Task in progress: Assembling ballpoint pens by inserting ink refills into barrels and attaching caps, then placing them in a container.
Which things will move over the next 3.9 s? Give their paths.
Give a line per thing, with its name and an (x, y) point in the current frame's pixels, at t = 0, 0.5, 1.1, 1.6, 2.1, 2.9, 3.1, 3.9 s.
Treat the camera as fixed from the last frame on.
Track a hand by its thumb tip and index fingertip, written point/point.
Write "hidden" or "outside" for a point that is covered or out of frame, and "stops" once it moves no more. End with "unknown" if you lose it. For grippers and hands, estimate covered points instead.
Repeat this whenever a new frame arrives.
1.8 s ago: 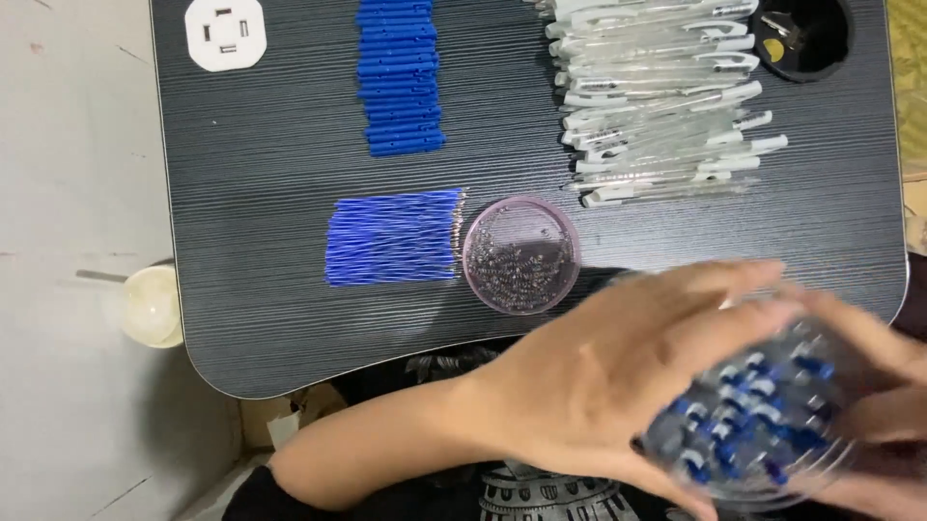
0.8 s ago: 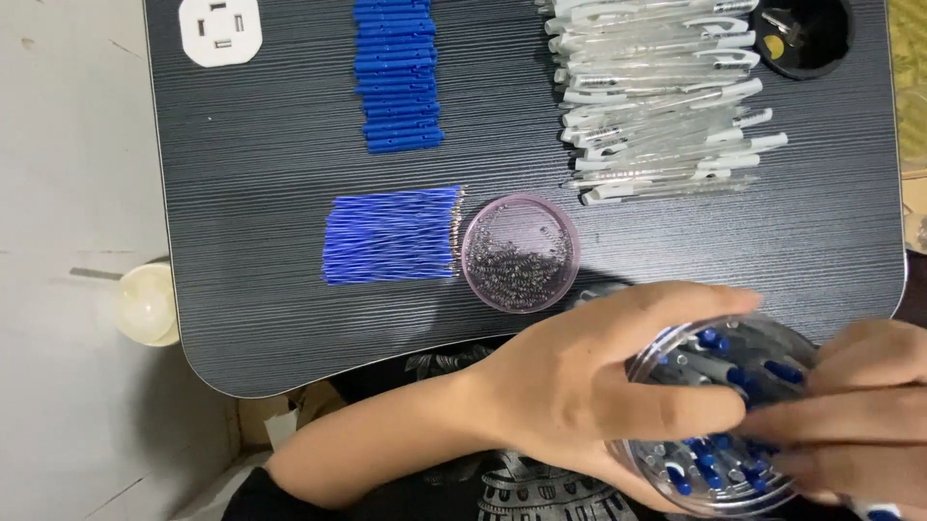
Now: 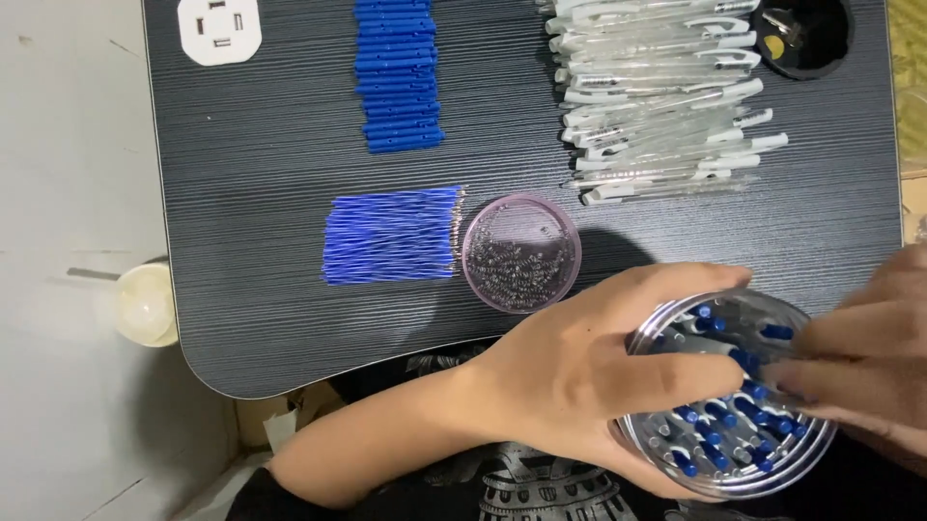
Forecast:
clear plastic jar of pens: (717, 388) (724, 392) (728, 396) (828, 211) (869, 135) stops
clear pen barrel with white clip: (666, 190) (666, 190) (666, 190) (666, 190) (666, 190) (660, 227) (656, 225) (652, 241)
left hand: (703, 489)/(745, 370) (704, 490)/(747, 374) (713, 516)/(749, 301) (566, 263)/(566, 177) (406, 201)/(405, 201) (500, 221)/(482, 230) (494, 209)/(500, 229) (542, 259)/(541, 264)
right hand: (784, 425)/(768, 372) (796, 414)/(749, 379) (821, 501)/(766, 362) unknown

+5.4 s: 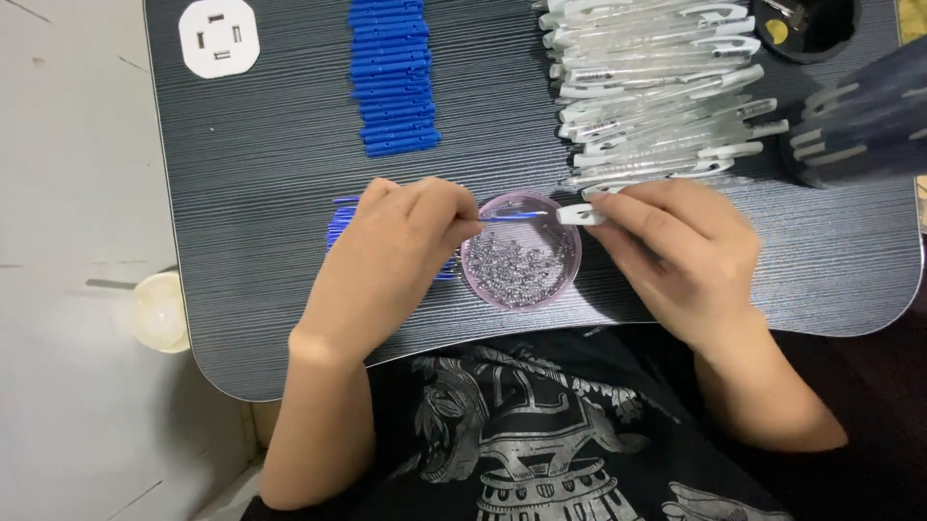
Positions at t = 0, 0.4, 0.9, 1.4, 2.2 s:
clear pen barrel with white clip: (616, 216) (611, 239) (646, 237) (644, 235) (595, 285)
blue ink refill: (481, 220) (536, 241) (639, 228) hidden hidden
blue pen push-button cap: (403, 149) (403, 149) (403, 157) (451, 171) (528, 289)
left hand: (473, 223)/(459, 230) (526, 296)/(505, 177) (398, 166)/(387, 162) (430, 186)/(439, 179) (564, 307)/(555, 273)
right hand: (591, 216)/(599, 203) (582, 245)/(585, 219) (626, 243)/(627, 221) (608, 242)/(619, 211) (577, 291)/(564, 262)

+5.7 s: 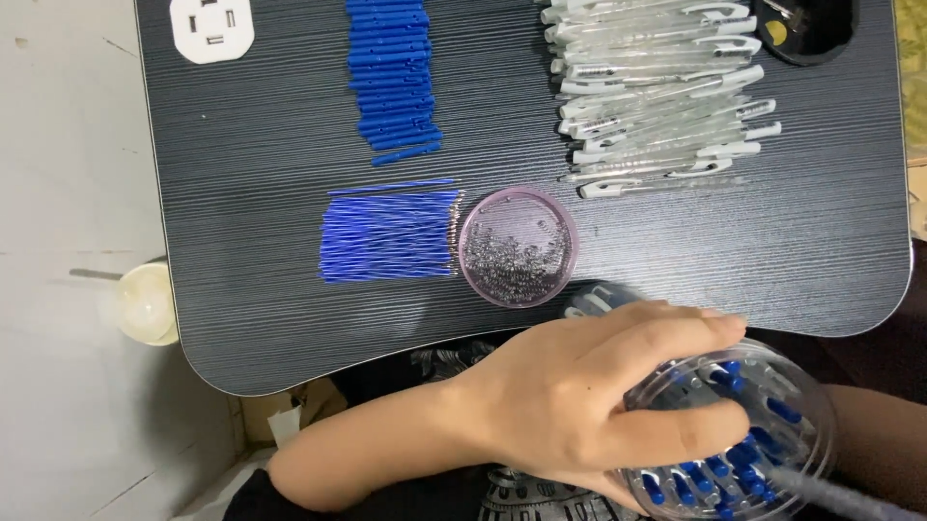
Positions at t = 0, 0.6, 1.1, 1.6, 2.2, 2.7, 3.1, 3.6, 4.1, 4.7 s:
clear plastic jar of pens: (713, 417) (722, 389) (721, 390) (720, 385) (718, 389) (713, 388) (718, 386) (695, 427) (682, 435) (678, 437)
left hand: outside/(729, 414) (701, 493)/(691, 415) (696, 509)/(691, 372) (687, 500)/(702, 360) (672, 489)/(706, 332) (690, 482)/(732, 320) (691, 457)/(688, 423) (647, 476)/(666, 482) (650, 481)/(672, 487) (598, 503)/(624, 492)

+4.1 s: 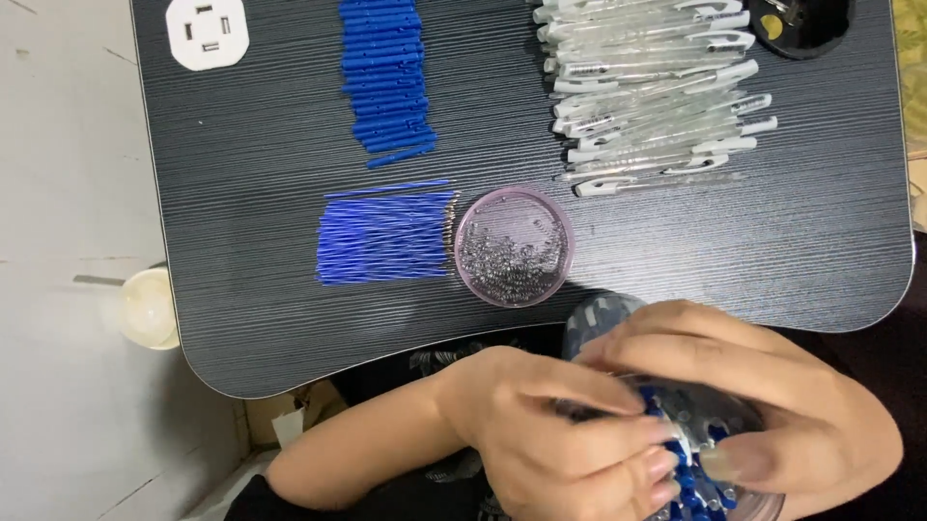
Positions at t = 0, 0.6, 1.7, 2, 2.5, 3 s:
clear plastic jar of pens: (674, 427) (670, 428) (694, 411) stops
left hand: (643, 473)/(665, 479) (590, 495)/(617, 484) (661, 458)/(671, 461) (670, 453)/(692, 446) (654, 494)/(659, 466) (667, 496)/(694, 475)
right hand: (701, 465)/(651, 414) (705, 474)/(639, 382) (733, 464)/(705, 324) (718, 452)/(666, 357) (736, 427)/(664, 360) (716, 505)/(713, 480)

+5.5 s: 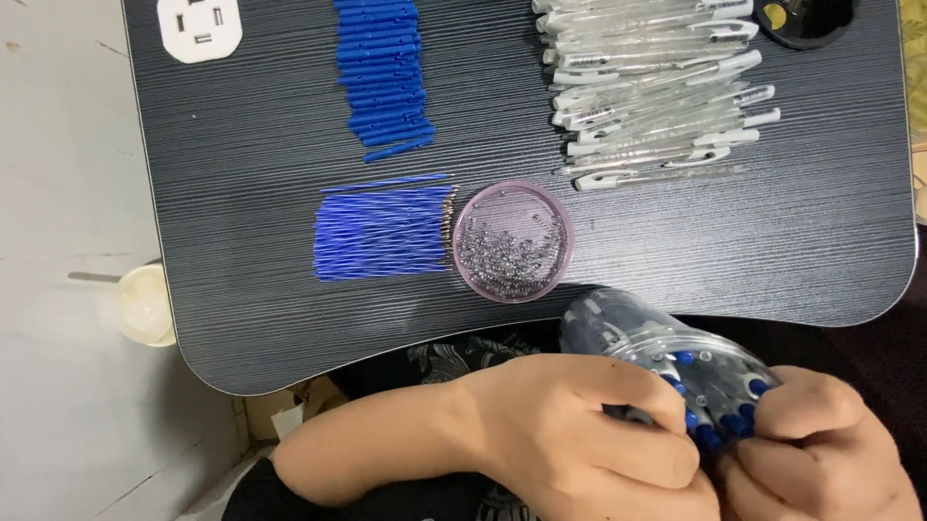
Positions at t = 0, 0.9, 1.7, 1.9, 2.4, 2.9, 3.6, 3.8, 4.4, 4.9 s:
clear plastic jar of pens: (678, 391) (699, 398) (700, 321) stops
clear pen barrel with white clip: (658, 177) (658, 177) (660, 179) (681, 175) (661, 154) (602, 170) (601, 174) (603, 174) (606, 178) (672, 127)
right hand: (783, 421)/(779, 426) (764, 409)/(781, 380) (666, 226)/(662, 172) (694, 228)/(681, 185) (656, 171)/(660, 147) (616, 173)/(591, 159) (608, 177)/(588, 165) (606, 179)/(586, 165) (607, 182)/(586, 167) (637, 140)/(648, 122)

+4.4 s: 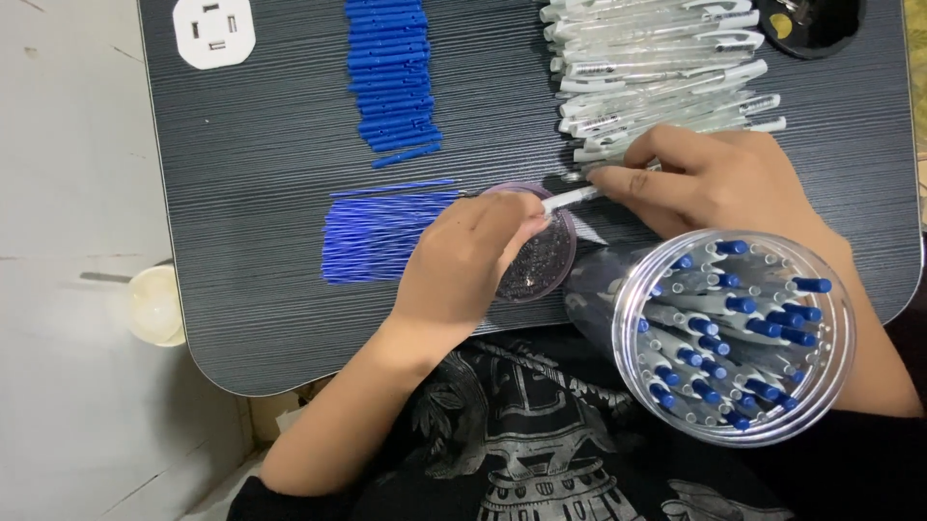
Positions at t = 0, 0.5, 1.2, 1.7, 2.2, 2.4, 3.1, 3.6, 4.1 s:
clear pen barrel with white clip: (616, 187) (682, 137) (698, 125) (626, 150) (687, 115) (700, 114) (614, 172) (605, 176) (612, 172)
blue ink refill: (395, 188) (411, 179) (432, 166) (525, 173) hidden hidden hidden hidden hidden
blue pen push-button cap: (406, 155) (406, 155) (406, 155) (406, 155) (406, 155) (405, 156) (504, 180) (536, 189) (569, 181)
left hand: (539, 226)/(534, 217) (507, 183)/(494, 172) (400, 172)/(429, 179) (476, 176)/(497, 186) (408, 146)/(402, 144) (400, 186)/(385, 161) (449, 198)/(470, 193) (500, 186)/(511, 185) (529, 198)/(527, 194)
right hand: (616, 190)/(595, 175) (646, 149)/(658, 132) (663, 133)/(680, 126) (621, 143)/(618, 137) (666, 127)/(683, 117) (674, 128)/(693, 115) (613, 185)/(592, 153) (603, 169)/(593, 160) (601, 177)/(611, 162)

